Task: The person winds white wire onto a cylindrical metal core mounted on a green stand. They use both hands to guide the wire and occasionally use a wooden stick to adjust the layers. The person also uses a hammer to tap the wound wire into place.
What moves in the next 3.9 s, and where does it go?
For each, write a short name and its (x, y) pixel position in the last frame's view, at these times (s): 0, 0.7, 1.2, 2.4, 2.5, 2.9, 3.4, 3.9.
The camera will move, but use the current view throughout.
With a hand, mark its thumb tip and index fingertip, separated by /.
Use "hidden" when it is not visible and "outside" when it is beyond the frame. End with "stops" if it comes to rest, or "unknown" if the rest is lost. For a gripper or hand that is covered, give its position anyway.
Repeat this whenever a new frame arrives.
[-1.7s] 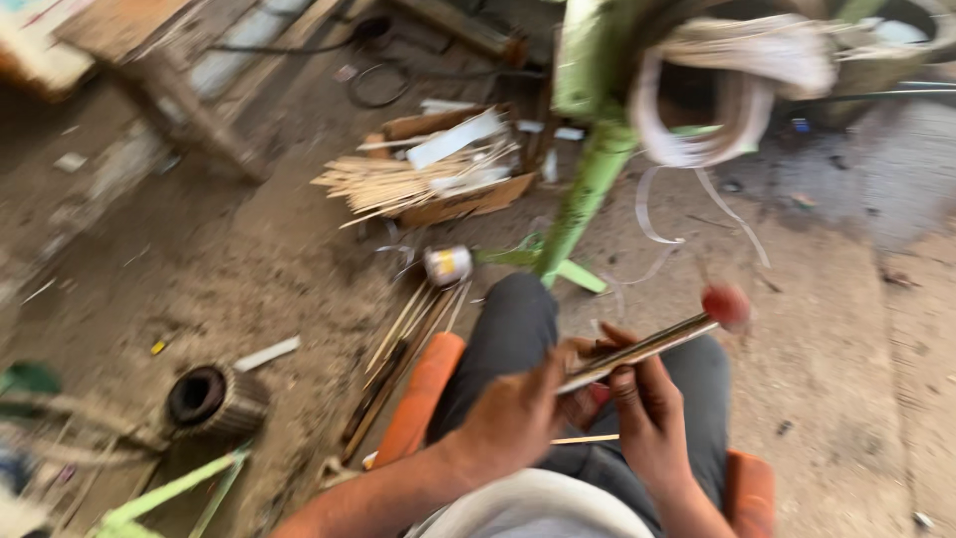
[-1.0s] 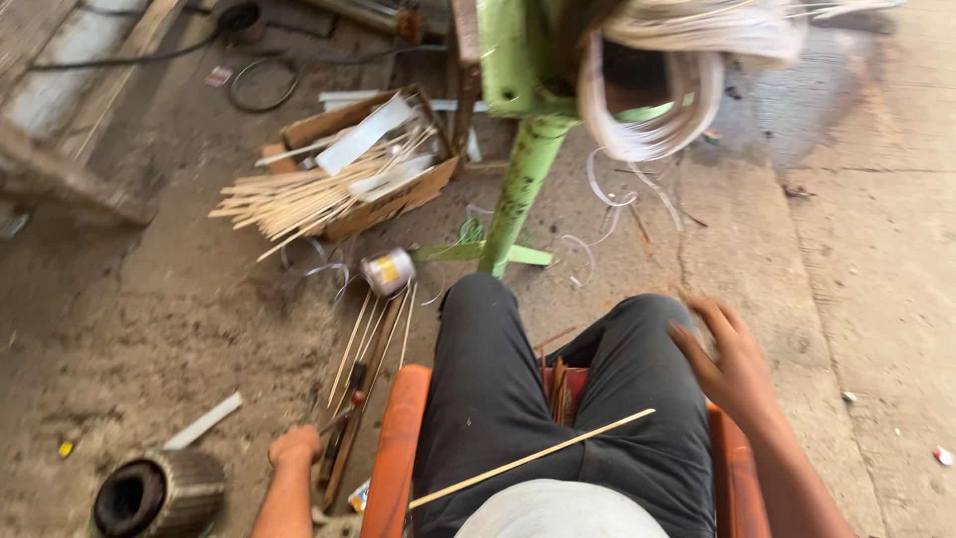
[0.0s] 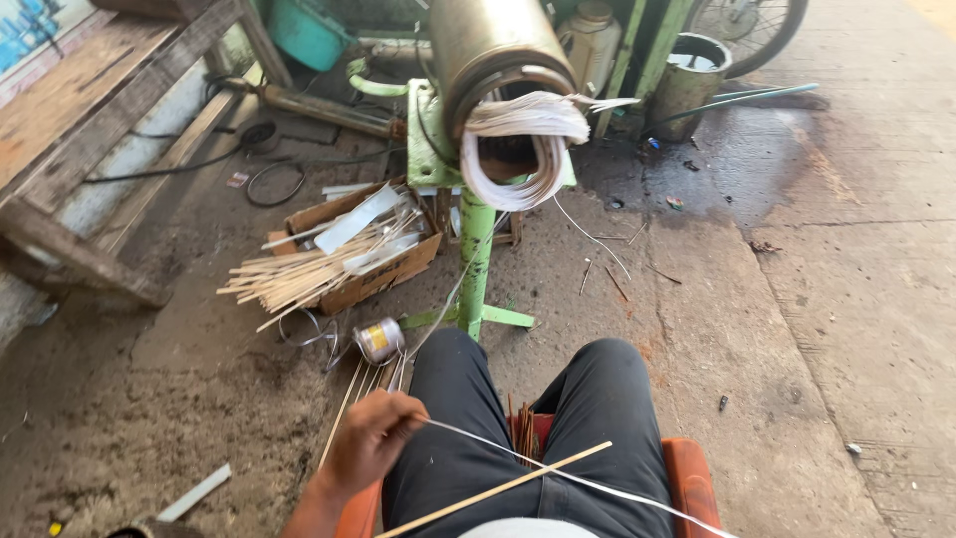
white binding strip: (538, 465) (621, 428) (568, 268) (508, 265) (484, 260) (497, 273) (525, 275) (516, 264)
left hand: (424, 413)/(422, 413) (604, 431)/(607, 440) (531, 219)/(499, 199) (484, 298)/(490, 317) (483, 317)/(489, 339) (497, 329)/(507, 344) (486, 222)/(491, 219) (490, 208)/(506, 210)
right hand: (745, 492)/(746, 486) (675, 442)/(660, 448) (605, 265)/(602, 252) (504, 342)/(504, 327) (505, 348)/(506, 323) (534, 253)/(543, 230) (572, 200)/(551, 191) (552, 210)/(529, 208)

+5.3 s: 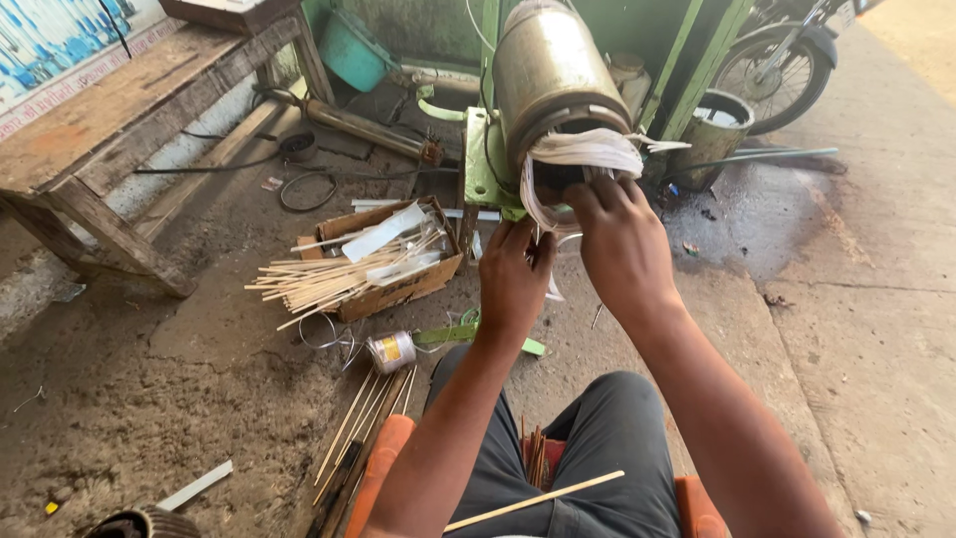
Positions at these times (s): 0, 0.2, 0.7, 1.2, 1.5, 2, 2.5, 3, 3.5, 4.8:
white binding strip: (554, 262) (543, 237) (570, 254) (579, 241) (584, 274) (555, 287) (568, 293) (586, 232) (601, 245) (569, 249)
left hand: (552, 236)/(542, 227) (553, 228)/(541, 226) (564, 278)/(549, 268) (561, 267)/(550, 252) (565, 232)/(554, 232) (566, 231)/(536, 220) (553, 181)/(537, 196) (531, 226)/(542, 208) (533, 236)/(536, 208) (562, 284)/(563, 245)
right hand: (592, 217)/(571, 192) (572, 208)/(561, 187) (572, 274)/(547, 256) (531, 272)/(529, 241) (536, 369)/(540, 342) (505, 419)/(518, 407) (487, 427)/(505, 427) (559, 245)/(574, 217) (568, 256)/(575, 237) (569, 279)/(567, 256)

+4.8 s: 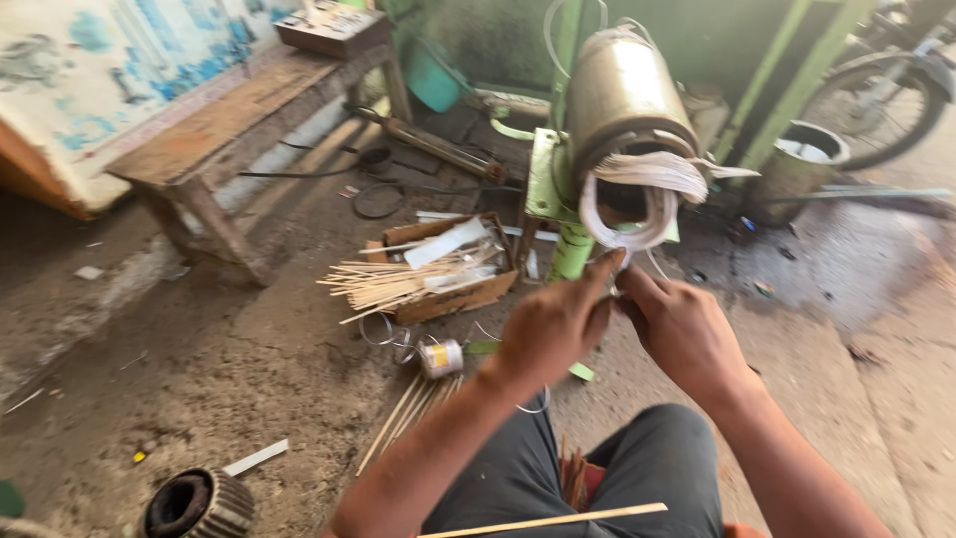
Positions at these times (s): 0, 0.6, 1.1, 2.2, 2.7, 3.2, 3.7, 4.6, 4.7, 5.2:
white binding strip: (621, 272) (631, 263) (623, 256) (657, 266) (654, 253) (596, 273) (592, 274) (654, 408) (661, 427) (689, 371)
dark metal scissors: hidden hidden hidden hidden (807, 236) (627, 287) (623, 275) outside stops
left hand: (614, 306)/(617, 269) (622, 296)/(608, 277) (534, 269)/(519, 282) (522, 329)/(513, 301) (639, 260)/(635, 233) (601, 276)/(585, 281) (593, 288)/(580, 287) (680, 428)/(687, 417) (706, 385)/(717, 368) (708, 162)/(703, 146)
right hand: (620, 302)/(620, 280) (681, 278)/(669, 265) (705, 272)/(698, 264) (686, 159)/(676, 156) (836, 257)/(827, 273) (624, 311)/(593, 304) (608, 295)/(594, 320) (667, 443)/(677, 401) (712, 416)/(714, 392) (792, 393)/(789, 378)

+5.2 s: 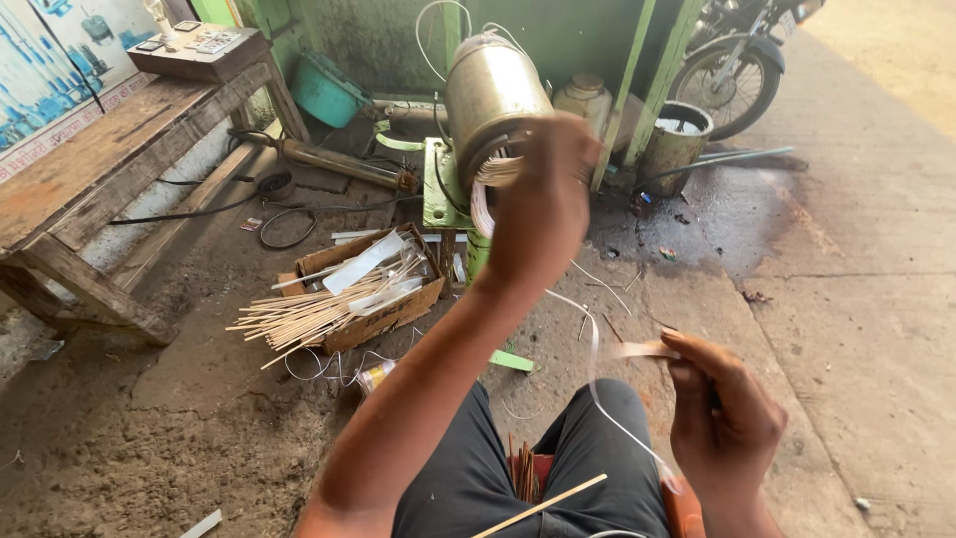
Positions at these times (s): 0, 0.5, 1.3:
white binding strip: (593, 351) (577, 258) (526, 263)
left hand: (577, 152)/(571, 137) (533, 213)/(530, 206) (513, 273)/(517, 296)
right hand: (679, 353)/(675, 339) (642, 127)/(637, 118) (536, 375)/(537, 375)

